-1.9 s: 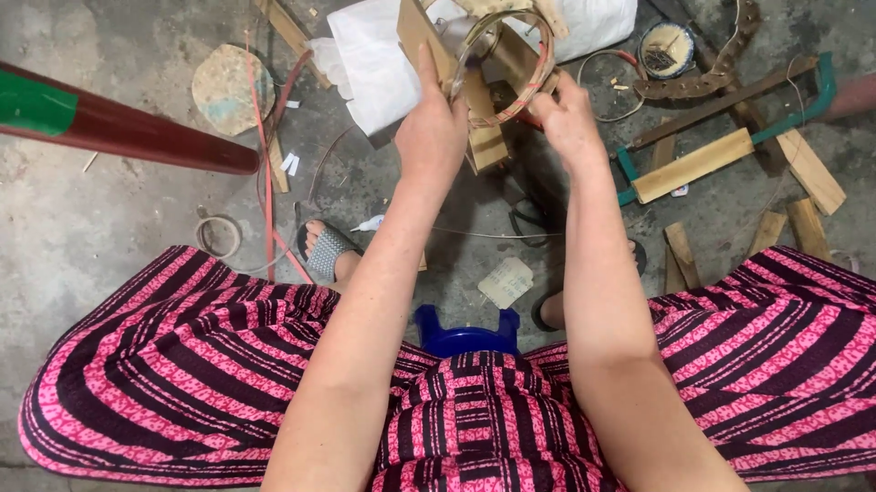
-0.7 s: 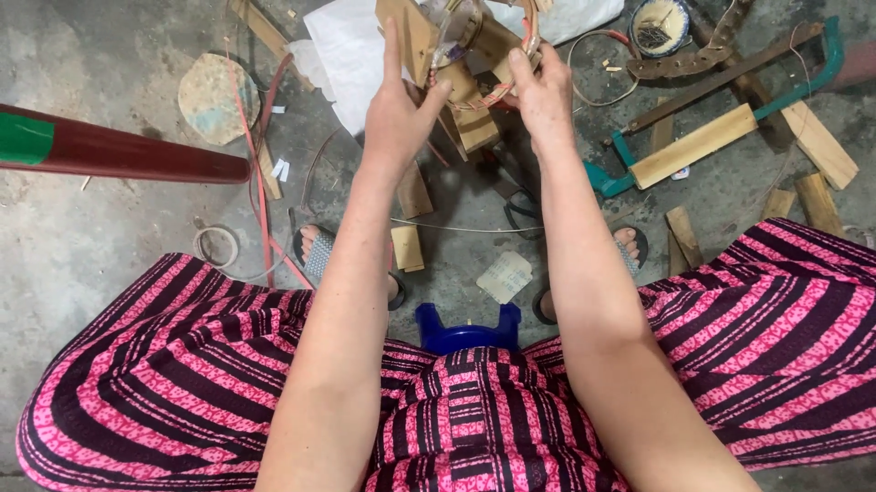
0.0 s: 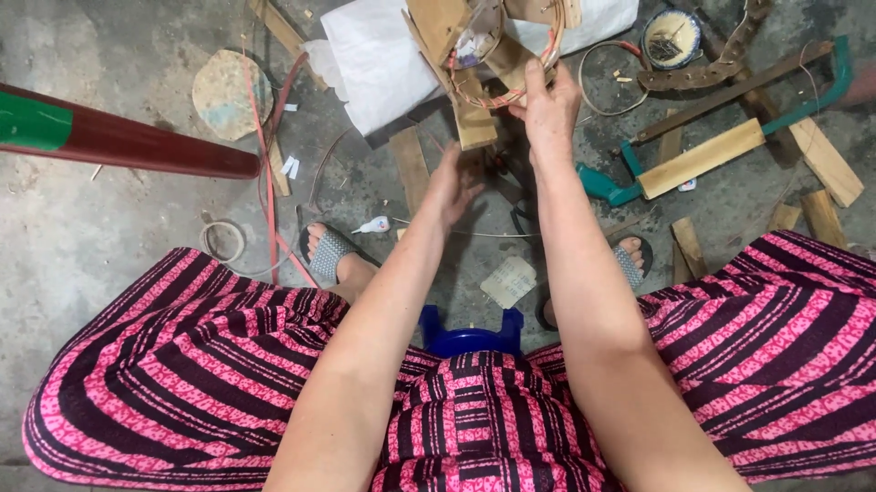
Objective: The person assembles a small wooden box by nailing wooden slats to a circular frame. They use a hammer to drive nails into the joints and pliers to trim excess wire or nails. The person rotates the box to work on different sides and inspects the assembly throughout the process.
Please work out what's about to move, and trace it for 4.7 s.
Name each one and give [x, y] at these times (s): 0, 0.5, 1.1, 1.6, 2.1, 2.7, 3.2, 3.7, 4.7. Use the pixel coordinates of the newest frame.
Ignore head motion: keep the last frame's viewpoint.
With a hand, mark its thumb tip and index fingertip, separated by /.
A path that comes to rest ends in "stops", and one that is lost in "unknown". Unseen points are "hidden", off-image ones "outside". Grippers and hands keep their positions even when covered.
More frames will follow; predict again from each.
wooden slat box with circular frames: [486, 55] [488, 47] [488, 48] [485, 43] [469, 49] [462, 51] [450, 55] stops
left hand: [458, 142]/[457, 140] [459, 121]/[467, 125] [450, 116]/[452, 116] [494, 157]/[486, 128] [440, 153]/[436, 124] [431, 115]/[414, 86] [419, 94]/[421, 92] [409, 90]/[418, 104] [417, 94]/[423, 100]
right hand: [534, 60]/[528, 56] [526, 65]/[522, 65] [518, 68]/[522, 62] [517, 71]/[521, 69] [502, 79]/[509, 69] [489, 76]/[519, 64] [471, 87]/[512, 65] [486, 87]/[505, 50] [474, 82]/[519, 27]

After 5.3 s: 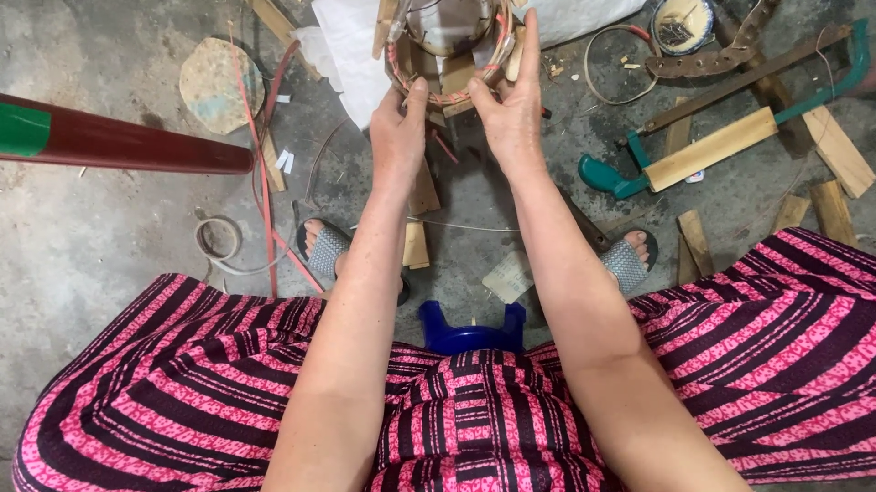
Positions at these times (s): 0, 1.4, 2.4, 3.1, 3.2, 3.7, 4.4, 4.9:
wooden slat box with circular frames: [448, 41] [460, 42] [427, 51] [427, 49] [427, 47] [424, 48] [414, 46] [422, 55]
left hand: [420, 79]/[426, 86] [448, 105]/[424, 63] [410, 95]/[413, 97] [411, 87]/[415, 89] [411, 86]/[413, 84] [430, 110]/[431, 99] [409, 81]/[407, 75] [420, 92]/[419, 92]
right hand: [473, 76]/[532, 16] [486, 68]/[541, 10] [492, 75]/[511, 36] [462, 90]/[531, 23] [472, 80]/[530, 21] [466, 70]/[475, 43] [467, 64]/[469, 35] [447, 76]/[477, 31]

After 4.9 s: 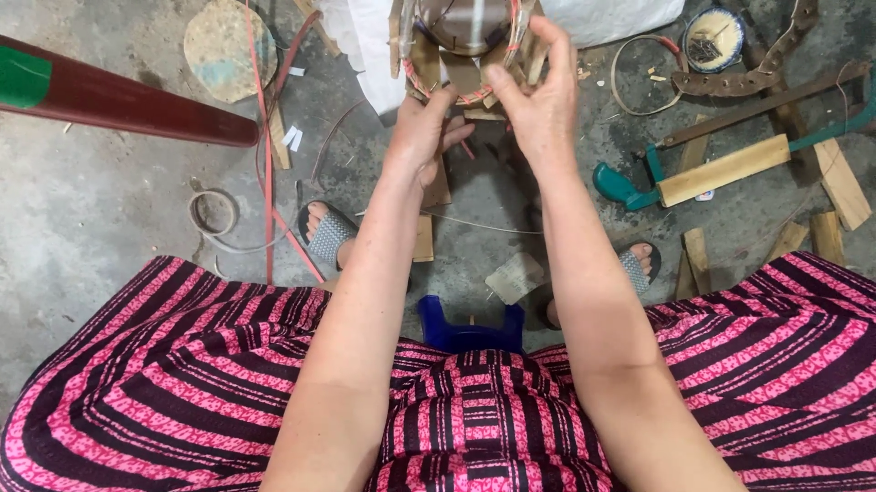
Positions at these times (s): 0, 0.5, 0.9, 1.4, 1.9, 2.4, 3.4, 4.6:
wooden slat box with circular frames: [463, 44] [464, 45] [462, 48] [462, 47] [464, 57] [474, 63] outside outside
left hand: [455, 83]/[449, 82] [465, 99]/[453, 93] [467, 115]/[462, 98] [451, 107]/[454, 98] [466, 106]/[465, 94] [476, 116]/[474, 106] [477, 47]/[464, 25] [475, 16]/outside
right hand: [489, 70]/[527, 25] [509, 69]/[527, 32] [510, 69]/[529, 32] [508, 70]/[528, 32] [500, 82]/[523, 52] [520, 88]/[536, 68] [536, 22]/[546, 0] outside

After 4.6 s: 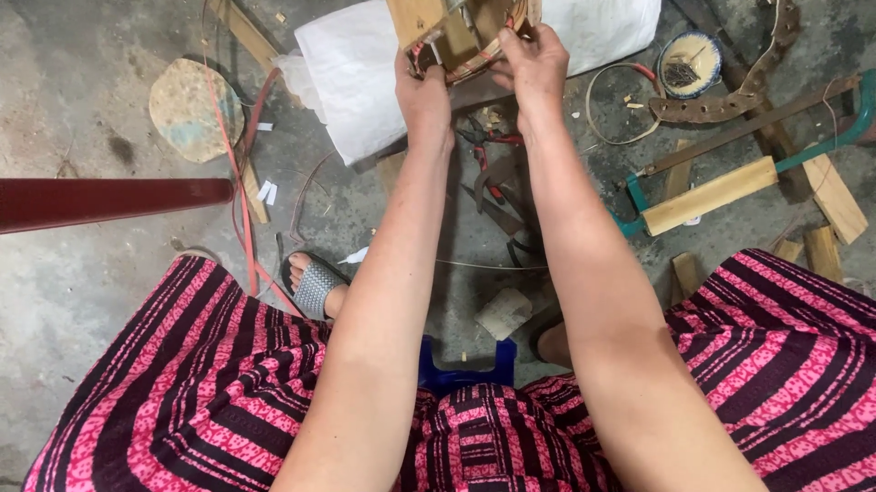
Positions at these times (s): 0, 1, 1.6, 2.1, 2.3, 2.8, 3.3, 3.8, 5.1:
left hand: [435, 67]/[415, 40] [458, 71]/[453, 65] [454, 56]/[435, 52] [462, 59]/[449, 53] [462, 57]/[439, 48] [464, 51]/[441, 44] [461, 52]/[442, 47] [463, 54]/[437, 50] [450, 53]/[444, 57]
right hand: [503, 32]/[509, 25] [495, 45]/[518, 10] [490, 31]/outside [523, 31]/[537, 25] [505, 32]/[504, 40] [507, 23]/[499, 35] [518, 8]/[509, 14] [488, 49]/[504, 41] [486, 40]/[495, 19]

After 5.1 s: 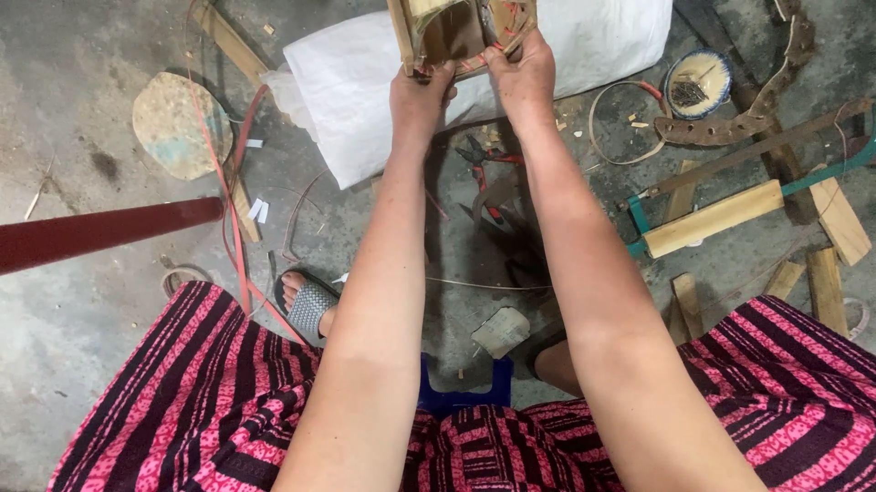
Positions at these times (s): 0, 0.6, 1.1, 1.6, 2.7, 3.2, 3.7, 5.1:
wooden slat box with circular frames: [461, 33] [463, 33] [463, 25] [463, 21] [458, 21] [449, 13] [440, 5] [465, 15]
left hand: [451, 63]/[444, 67] [451, 60]/[446, 70] [472, 99]/[459, 118] [465, 78]/[471, 51] [468, 69]/[473, 58] [460, 61]/[458, 69] [463, 65]/[456, 71] [466, 73]/[463, 70]
right hand: [489, 48]/[499, 27] [490, 49]/[499, 39] [489, 51]/[498, 41] [491, 47]/[504, 34] [484, 54]/[499, 39] [477, 56]/[492, 54] [701, 70]/[699, 66] [502, 76]/[498, 76]

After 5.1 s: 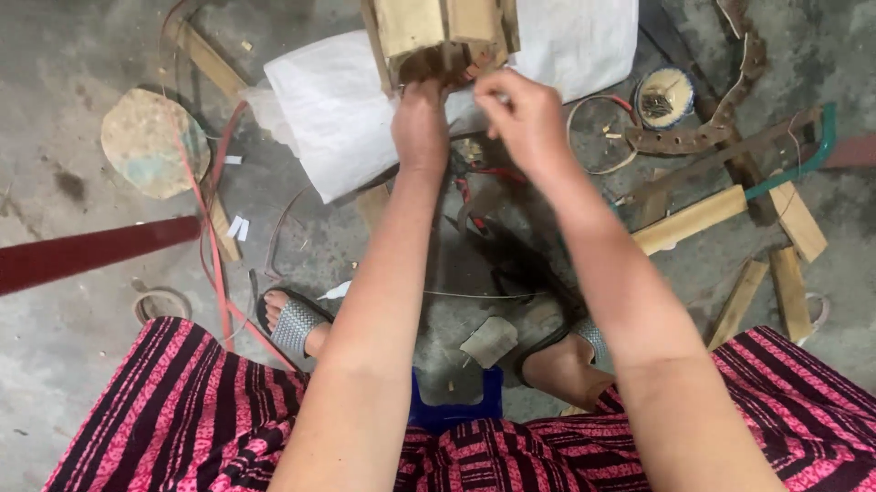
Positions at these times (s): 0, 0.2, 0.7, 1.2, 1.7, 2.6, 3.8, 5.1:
wooden slat box with circular frames: [441, 36] [447, 36] [453, 40] [450, 47] [449, 52] [450, 48] [452, 32] [452, 31]
claw hammer: [517, 254] [517, 254] [517, 254] [517, 254] [517, 254] [519, 234] [468, 131] [474, 128]
right hand: [480, 96]/[476, 96] [453, 74]/[448, 73] [461, 73]/[463, 76] [460, 78]/[461, 79] [464, 81]/[454, 69] [488, 239]/[516, 215] [460, 132]/[475, 114] [466, 124]/[484, 98]

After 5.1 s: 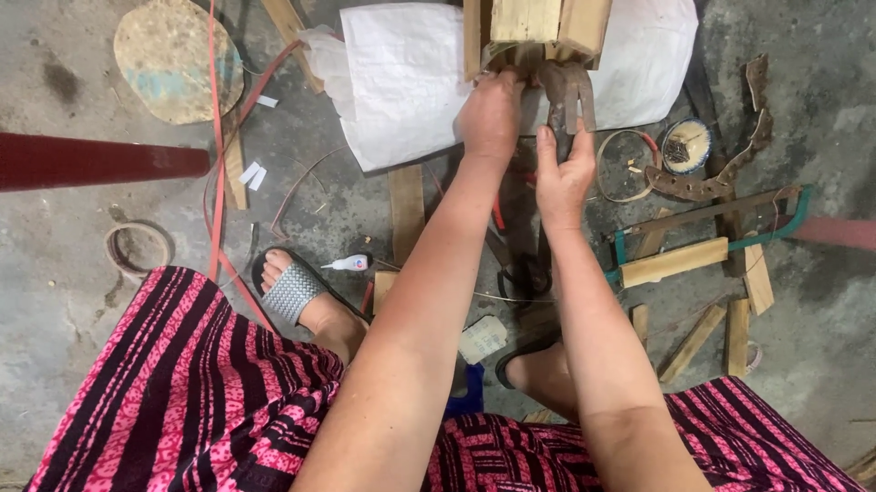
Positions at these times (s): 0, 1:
left hand: [517, 81]/[514, 89] [496, 100]/[508, 101]

